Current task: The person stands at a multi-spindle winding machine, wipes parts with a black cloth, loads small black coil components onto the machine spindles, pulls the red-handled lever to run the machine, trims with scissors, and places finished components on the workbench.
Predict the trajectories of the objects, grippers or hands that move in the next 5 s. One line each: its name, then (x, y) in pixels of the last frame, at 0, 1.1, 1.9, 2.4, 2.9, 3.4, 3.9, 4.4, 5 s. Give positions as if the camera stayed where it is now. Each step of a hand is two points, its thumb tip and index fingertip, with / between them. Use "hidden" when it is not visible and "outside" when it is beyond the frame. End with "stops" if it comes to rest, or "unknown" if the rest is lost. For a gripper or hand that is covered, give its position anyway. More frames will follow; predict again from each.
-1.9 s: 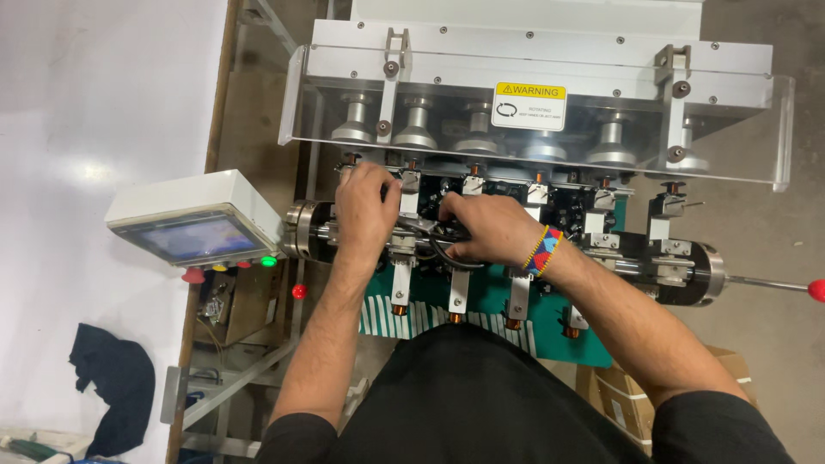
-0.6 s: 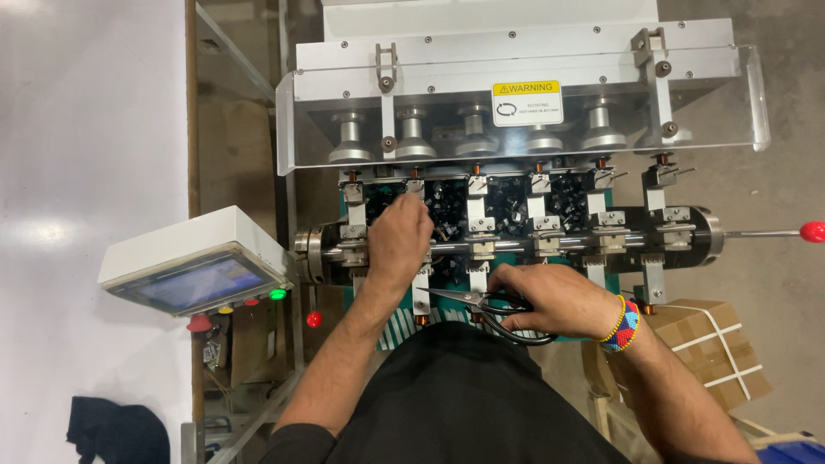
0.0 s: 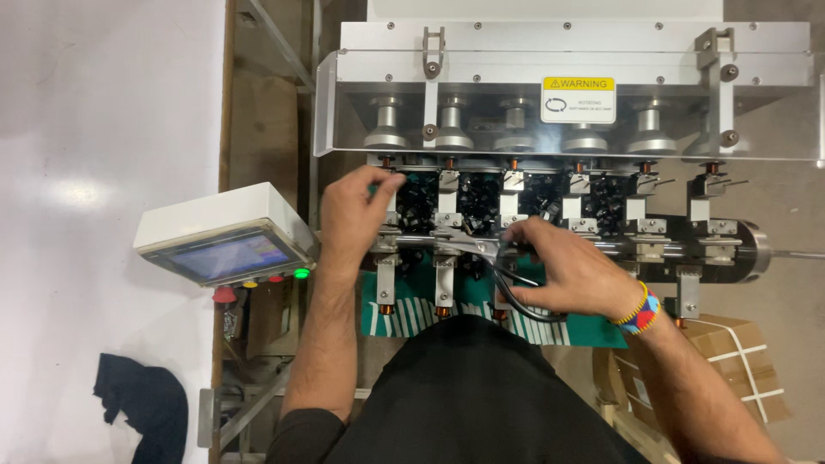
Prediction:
black-handled scissors: (498, 258) (546, 350) hidden hidden hidden hidden hidden hidden hidden
small black copper-wound coil: (682, 324) (682, 324) (682, 324) (682, 324) (682, 324) (665, 340) (526, 384) (499, 399) (549, 365)
left hand: (402, 184)/(393, 185) (399, 200)/(395, 202) (567, 278)/(556, 272) (739, 346)/(753, 343) (663, 337)/(658, 344) (631, 393)/(625, 375) (519, 398)/(524, 371) (492, 402)/(498, 380) (547, 377)/(539, 352)
right hand: (508, 295)/(512, 241) (548, 371)/(545, 348) (635, 255)/(642, 240) (626, 386)/(621, 374) (697, 365)/(686, 350) (672, 336)/(658, 350) (540, 369)/(537, 408) (517, 391)/(518, 390) (564, 415)/(561, 429)

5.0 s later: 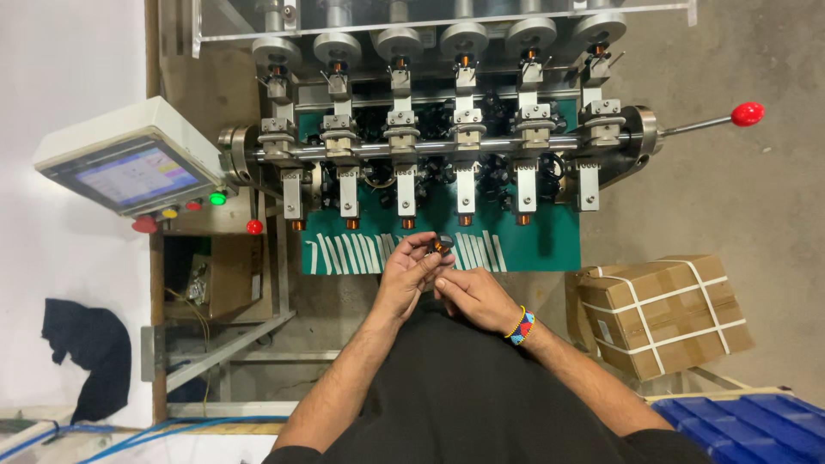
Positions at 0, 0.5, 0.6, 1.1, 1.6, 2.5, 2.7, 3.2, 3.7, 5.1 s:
small black copper-wound coil: (440, 246) (449, 254) (446, 257) (438, 259) (427, 256) (406, 246) (427, 260) (460, 262) (491, 275) (539, 227)
white tape strip: (499, 253) (499, 253) (499, 253) (494, 248) (426, 281) (408, 256) (417, 262) (470, 265) (513, 277) hidden
left hand: (435, 256)/(433, 237) (457, 264)/(448, 245) (456, 268)/(447, 248) (445, 274)/(428, 233) (415, 273)/(418, 240) (393, 256)/(396, 233) (407, 262)/(418, 250) (466, 280)/(467, 232) (514, 293)/(508, 239) (501, 267)/(498, 258)
right hand: (440, 280)/(442, 298) (463, 289)/(459, 295) (478, 270)/(474, 262) (490, 243)/(490, 242) (420, 260)/(420, 243) (413, 278)/(416, 281) (438, 267)/(439, 264) (487, 267)/(480, 259) (536, 274)/(530, 264) (526, 211)/(514, 225)

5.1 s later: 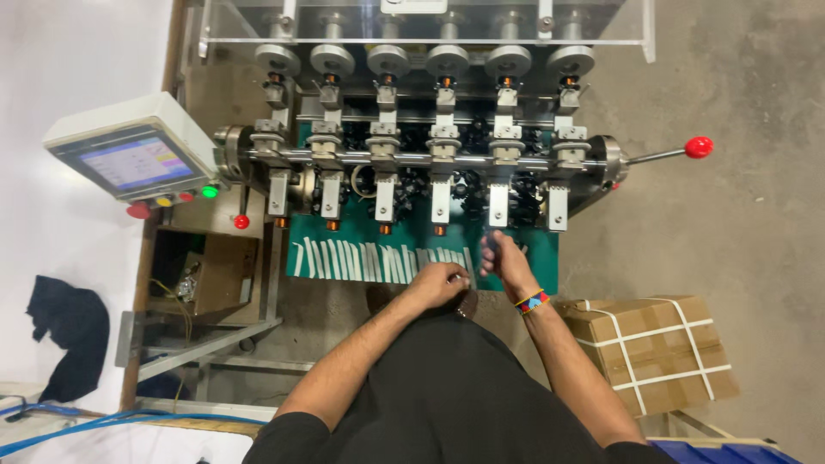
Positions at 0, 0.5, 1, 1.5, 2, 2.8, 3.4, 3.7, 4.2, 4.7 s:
small black copper-wound coil: (490, 241) (408, 279) (402, 271) (423, 279) (427, 263) (397, 267) (388, 268) (403, 274) (434, 282) (463, 293)
white tape strip: (468, 262) (468, 262) (468, 262) (468, 262) (468, 262) (402, 297) (397, 281) (399, 272) (437, 281) (463, 293)
left hand: (469, 282)/(468, 275) (378, 293)/(398, 266) (383, 279)/(393, 255) (410, 287)/(417, 266) (427, 272)/(425, 249) (385, 276)/(384, 240) (372, 272)/(381, 252) (381, 264)/(397, 262) (430, 296)/(440, 259) (469, 296)/(469, 288)
right hand: (497, 229)/(484, 242) (414, 266)/(409, 296) (401, 276)/(399, 292) (435, 272)/(436, 279) (435, 289)/(426, 291) (397, 288)/(399, 280) (386, 300)/(387, 302) (400, 271)/(400, 264) (442, 279)/(445, 274) (479, 313)/(475, 284)

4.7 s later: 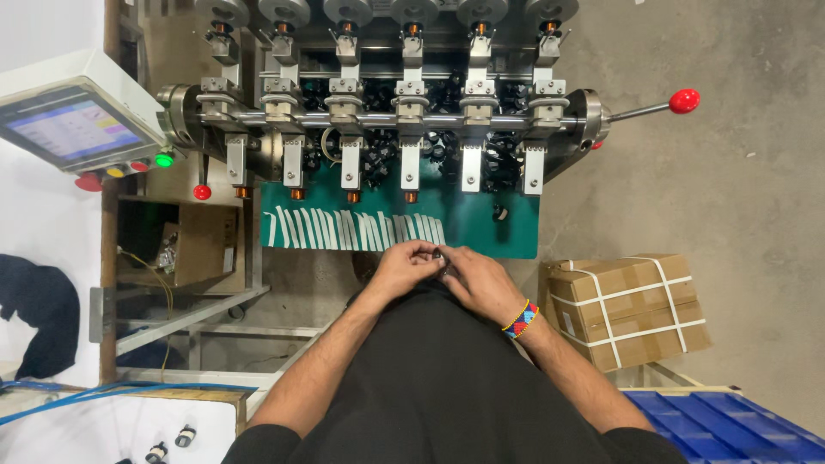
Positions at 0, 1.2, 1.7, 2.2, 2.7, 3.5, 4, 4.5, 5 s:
small black copper-wound coil: (438, 258) (477, 213) stops
small black copper-wound coil: (411, 197) (392, 226) (351, 230) (372, 254) (400, 242) (367, 247) (348, 230) (363, 230) (385, 237)
white tape strip: hidden hidden (430, 233) (430, 233) (430, 233) (430, 233) (344, 258) (363, 242) (376, 237)
left hand: (441, 262)/(442, 253) (341, 251)/(345, 221) (331, 243)/(337, 217) (355, 262)/(364, 244) (395, 254)/(395, 230) (359, 260)/(356, 240) (325, 249)/(326, 211) (340, 241)/(345, 219) (361, 239)/(376, 232)
right hand: (447, 279)/(444, 249) (391, 217)/(384, 240) (358, 240)/(343, 265) (381, 251)/(382, 258) (411, 255)/(413, 261) (424, 218)/(427, 207) (329, 245)/(328, 231) (353, 266)/(354, 268) (382, 236)/(382, 232)

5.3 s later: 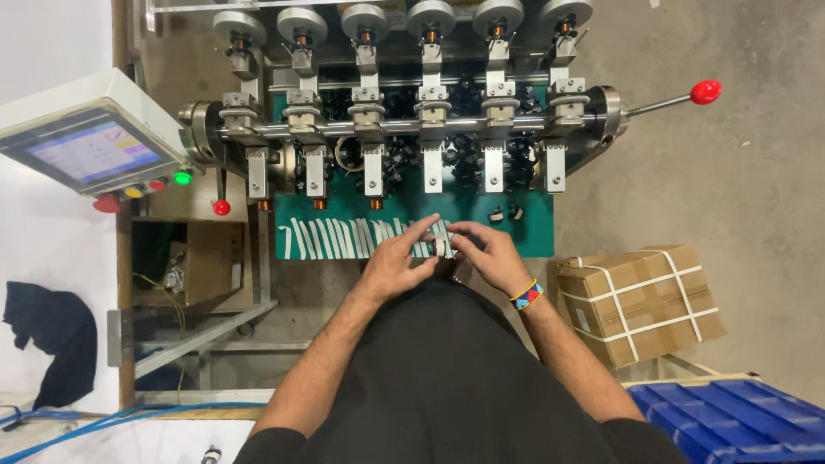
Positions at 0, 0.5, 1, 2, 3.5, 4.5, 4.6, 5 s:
small black copper-wound coil: (438, 247) (455, 258) (498, 242) (490, 223) stops
small black copper-wound coil: (375, 202) (375, 202) (372, 210) (364, 226) (431, 239) (351, 236) (354, 238) (377, 237)
white tape strip: (441, 247) (458, 258) hidden hidden hidden hidden hidden hidden
white tape strip: hidden hidden (450, 236) (450, 236) (450, 236) (450, 236) (450, 236) (418, 263)
left hand: (431, 264)/(432, 217) (453, 273)/(449, 226) (385, 182)/(377, 171) (341, 241)/(340, 222) (425, 246)/(432, 224) (340, 246)/(342, 225) (345, 250)/(347, 228) (378, 249)/(370, 221)
right hand: (453, 241)/(448, 230) (471, 269)/(467, 250) (489, 247)/(496, 236) (369, 219)/(365, 241) (450, 244)/(444, 256) (432, 228)/(435, 213) (435, 221)/(436, 208) (413, 255)/(412, 246)

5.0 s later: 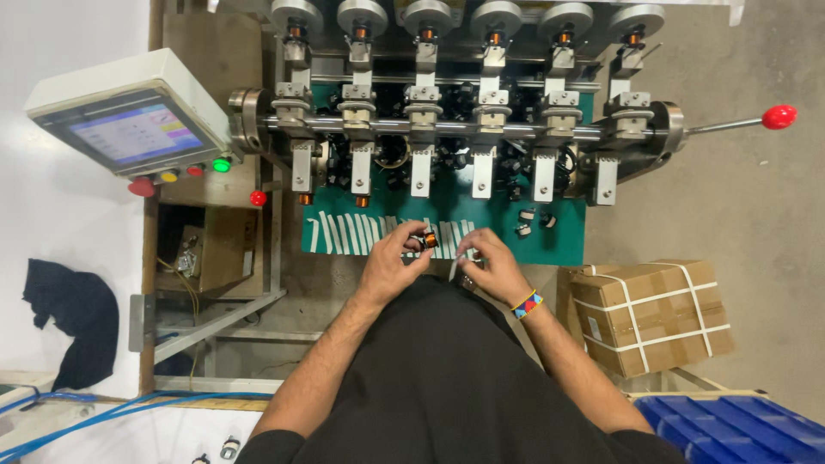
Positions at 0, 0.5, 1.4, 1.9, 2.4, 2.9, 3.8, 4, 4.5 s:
small black copper-wound coil: (427, 240) (478, 247) (416, 244) (420, 252) (519, 255) (532, 234) stops
small black copper-wound coil: (362, 201) (362, 201) (362, 201) (362, 201) (362, 201) (362, 201) (380, 249) (405, 243) (456, 260)
white tape strip: (455, 267) (479, 260) (422, 244) (424, 251) hidden hidden hidden hidden hidden
left hand: (431, 253)/(425, 224) (482, 257)/(487, 234) (406, 260)/(410, 217) (416, 267)/(412, 218) (371, 183)/(357, 173) (322, 202)/(319, 199) (370, 263)/(378, 234) (396, 256)/(404, 228) (451, 261)/(458, 242)
right hand: (462, 260)/(461, 251) (494, 264)/(503, 236) (429, 247)/(429, 233) (425, 256)/(421, 245) (515, 257)/(523, 245) (482, 248)/(488, 241) (393, 233)/(400, 265) (415, 227)/(421, 261) (468, 246)/(465, 252)

